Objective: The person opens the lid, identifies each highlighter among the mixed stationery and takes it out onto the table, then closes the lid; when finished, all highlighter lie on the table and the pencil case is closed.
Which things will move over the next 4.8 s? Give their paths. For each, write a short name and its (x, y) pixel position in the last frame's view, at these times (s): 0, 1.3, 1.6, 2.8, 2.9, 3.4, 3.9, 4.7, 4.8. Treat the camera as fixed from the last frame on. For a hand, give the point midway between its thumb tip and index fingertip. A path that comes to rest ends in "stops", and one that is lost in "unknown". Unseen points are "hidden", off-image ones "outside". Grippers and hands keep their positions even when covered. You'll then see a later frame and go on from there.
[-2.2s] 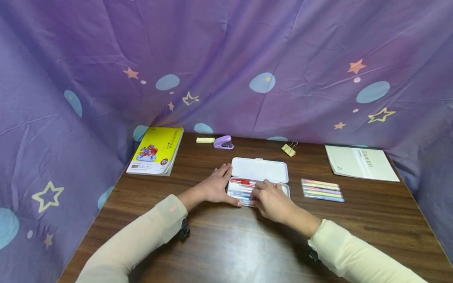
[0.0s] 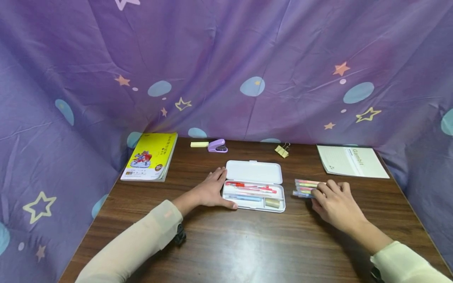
light blue highlighter: (245, 198) (245, 198) (245, 198) (245, 198) (245, 198) (241, 197) (244, 190) (280, 190) (292, 193)
right hand: (318, 195) (323, 196) (320, 195) (252, 197) (251, 198) (250, 200) (256, 192) (293, 189) (298, 190)

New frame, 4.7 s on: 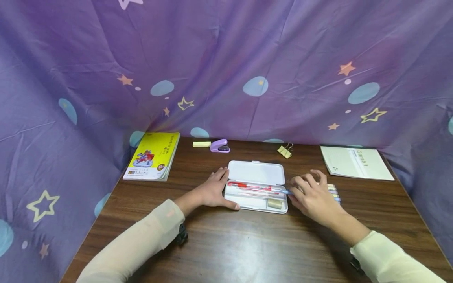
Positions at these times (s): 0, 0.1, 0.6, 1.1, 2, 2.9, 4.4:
light blue highlighter: (282, 191) (295, 194) (317, 199) (320, 204) (320, 205) (316, 206) (316, 206)
right hand: (296, 190) (301, 191) (323, 197) (327, 203) (327, 202) (264, 187) (262, 190)

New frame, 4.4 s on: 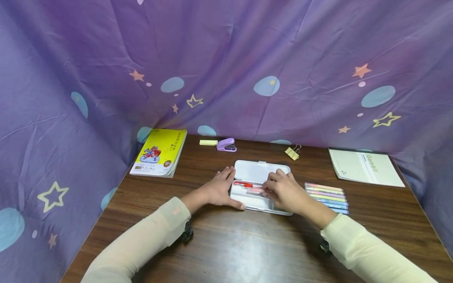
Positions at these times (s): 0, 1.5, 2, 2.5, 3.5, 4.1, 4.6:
coral pink highlighter: (257, 191) (317, 202) (323, 209) (323, 212) (323, 213) (317, 212) (317, 212)
right hand: (268, 191) (324, 203) (331, 209) (330, 210) (326, 205) (285, 166) (286, 162)

